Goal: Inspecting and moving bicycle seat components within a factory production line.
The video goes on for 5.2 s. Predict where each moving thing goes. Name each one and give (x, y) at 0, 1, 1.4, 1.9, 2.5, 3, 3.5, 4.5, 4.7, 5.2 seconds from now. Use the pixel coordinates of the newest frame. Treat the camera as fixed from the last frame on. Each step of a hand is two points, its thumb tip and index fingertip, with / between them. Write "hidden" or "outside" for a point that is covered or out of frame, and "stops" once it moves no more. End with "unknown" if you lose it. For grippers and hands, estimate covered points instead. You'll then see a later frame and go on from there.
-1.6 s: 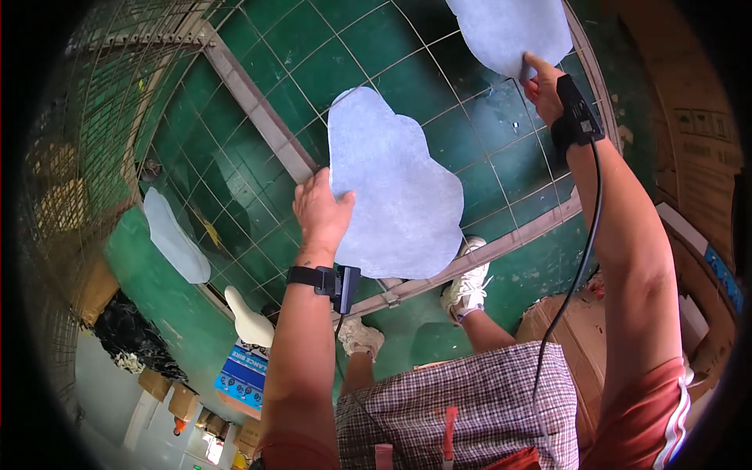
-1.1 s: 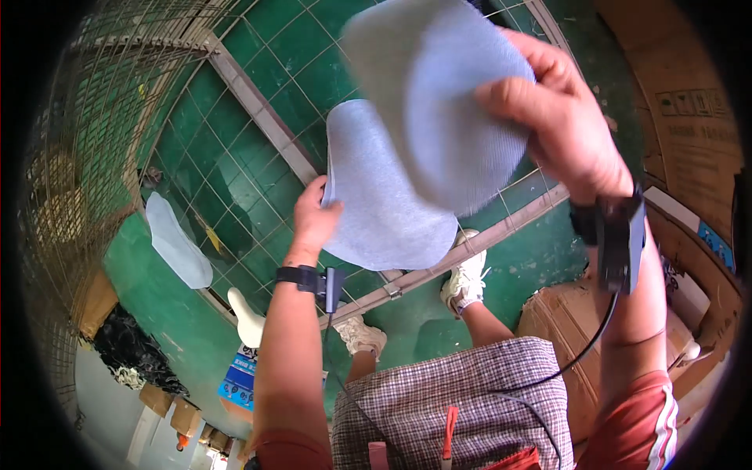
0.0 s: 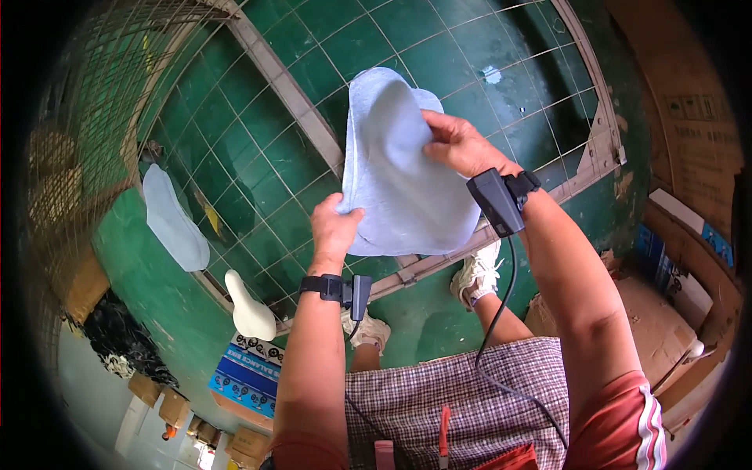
stack of light blue fabric pieces: (399, 182) (239, 434) (222, 395) (211, 359) (225, 375) (237, 387) (206, 405) hidden hidden hidden
light blue fabric piece: (174, 220) (174, 220) (174, 220) (177, 223) (174, 384) (215, 391) hidden hidden hidden hidden
white foam bicycle saddle: (250, 309) (250, 309) (250, 309) (250, 309) (250, 309) (250, 309) (270, 276) (71, 294) (48, 238) hidden
left hand: (363, 209)/(344, 196) (240, 451)/(230, 430) (221, 415)/(220, 398) (213, 383)/(212, 370) (235, 360)/(234, 351) (229, 401)/(235, 385) (208, 422)/(211, 408) (107, 374)/(108, 368) (81, 337)/(84, 330) unknown
right hand: (435, 148)/(419, 123) (277, 367)/(284, 351) (213, 241)/(232, 240) (193, 232)/(211, 227) (172, 373)/(173, 349) (238, 369)/(234, 347) (254, 249)/(265, 236) (66, 287)/(64, 263) (44, 228)/(46, 210) unknown

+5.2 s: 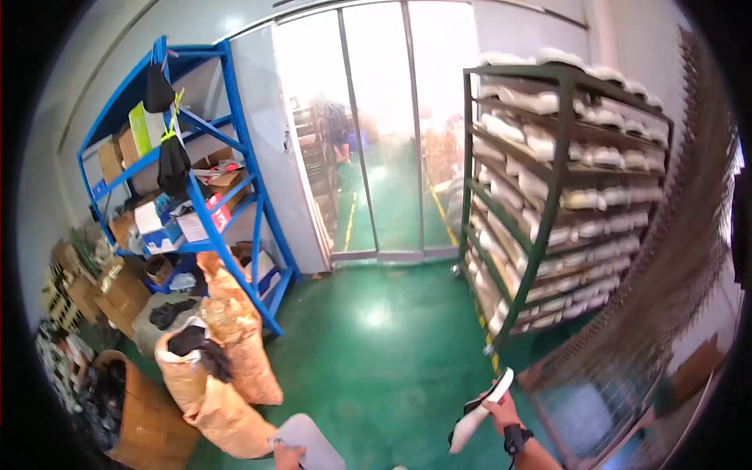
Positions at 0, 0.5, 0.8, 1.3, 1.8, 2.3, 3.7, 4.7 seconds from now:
stack of light blue fabric pieces: (309, 444) (413, 255) (424, 207) (426, 167) (361, 140) (359, 157) hidden (303, 120)
white foam bicycle saddle: (478, 415) (475, 232) (432, 161) (413, 121) (448, 107) (424, 129) (353, 114) (316, 126)
clear plastic door curtain panel: (383, 135) (383, 135) (383, 135) (349, 110) (341, 174) hidden hidden hidden
clear plastic door curtain panel: (442, 132) (442, 132) (442, 132) (449, 95) (444, 138) hidden hidden hidden
left hand: (303, 453)/(299, 442) (404, 257)/(408, 251) (422, 202)/(428, 201) (413, 162)/(418, 160) (356, 143)/(352, 140) (354, 157)/(348, 159) (345, 145)/(343, 145) (301, 121)/(299, 122)
right hand: (485, 404)/(494, 383) (473, 222)/(472, 215) (430, 153)/(425, 149) (414, 116)/(407, 116) (441, 103)/(443, 99) (422, 124)/(423, 123) (353, 115)/(351, 112) (315, 125)/(314, 124)

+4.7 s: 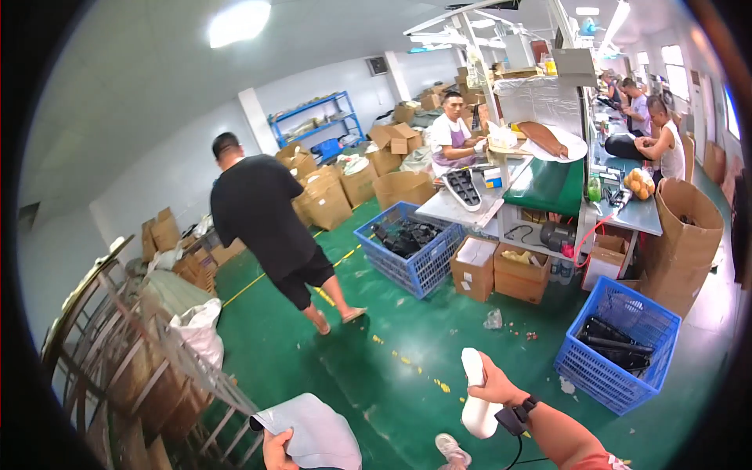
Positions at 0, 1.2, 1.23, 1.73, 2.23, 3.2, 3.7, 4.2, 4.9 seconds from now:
stack of light blue fabric pieces: (313, 434) (433, 206) (436, 211) (436, 191) (436, 212) stops
white foam bicycle saddle: (478, 397) (478, 242) (478, 238) (455, 200) (461, 210) stops
left hand: (291, 439)/(289, 425) (420, 216)/(421, 212) (422, 221)/(422, 219) (435, 195)/(437, 196) (427, 226)/(425, 224) (375, 276)/(370, 278) (356, 344)/(352, 345) (353, 221)/(343, 220) (388, 169)/(389, 163)
right hand: (474, 392)/(478, 358) (478, 234)/(490, 228) (478, 232)/(489, 226) (455, 196)/(466, 190) (457, 207)/(466, 200) (470, 211)/(471, 211) (395, 203)/(396, 189) (409, 180)/(408, 172) (420, 225)/(423, 224)

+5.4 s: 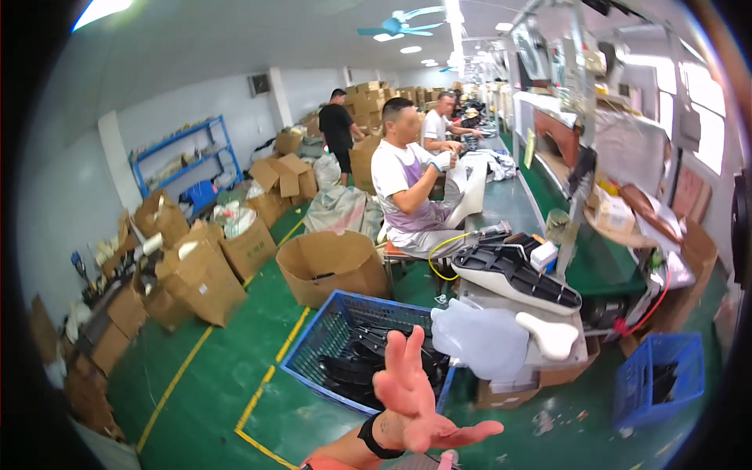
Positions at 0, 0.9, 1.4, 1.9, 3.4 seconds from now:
left hand: (499, 416)/(426, 443) (304, 453)/(246, 445) outside unknown

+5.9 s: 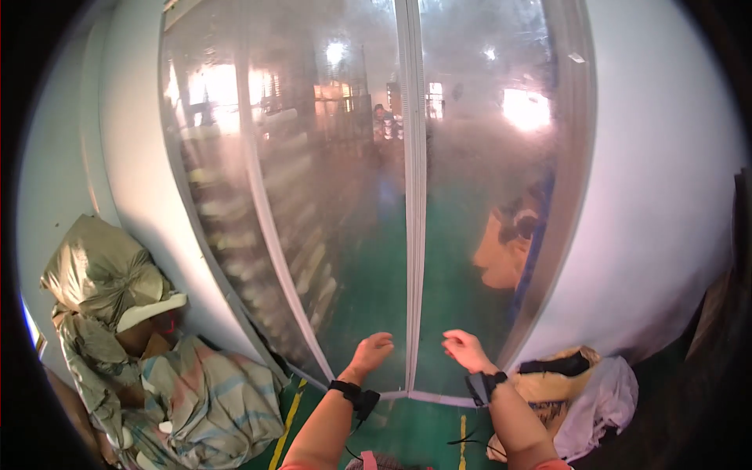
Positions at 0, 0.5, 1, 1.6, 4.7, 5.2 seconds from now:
clear plastic door curtain panel: (488, 200) (530, 174) (458, 179) hidden hidden hidden
clear plastic door curtain panel: (335, 200) (250, 185) hidden hidden hidden hidden
left hand: (391, 345)/(390, 336) (334, 252)/(338, 251) (313, 263)/(310, 267) (374, 223)/(370, 224) (447, 156)/(446, 156) (449, 154)/(448, 155)
right hand: (445, 344)/(444, 339) (512, 226)/(509, 228) (488, 191)/(489, 190) (430, 130)/(425, 131) (480, 156)/(479, 157) (476, 147)/(475, 148)

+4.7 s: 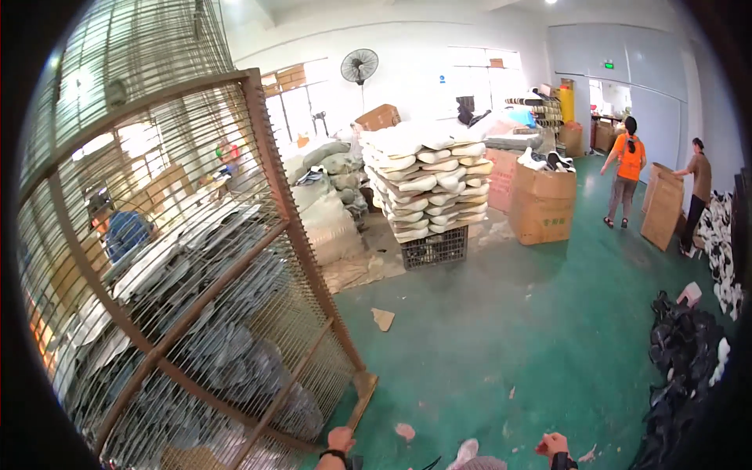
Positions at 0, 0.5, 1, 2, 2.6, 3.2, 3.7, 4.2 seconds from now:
left hand: (353, 435)/(352, 435) (359, 372)/(358, 374) (358, 293)/(359, 294) (261, 275)/(261, 278) (228, 249)/(230, 250) (224, 255)/(224, 256) (233, 251)/(231, 253) (226, 257)/(224, 258)
right hand: (543, 436)/(542, 440) (484, 298)/(483, 305) (444, 275)/(445, 280) (323, 234)/(325, 236) (270, 219)/(273, 222) (263, 223)/(266, 223) (250, 224)/(253, 224) (270, 208)/(273, 209)

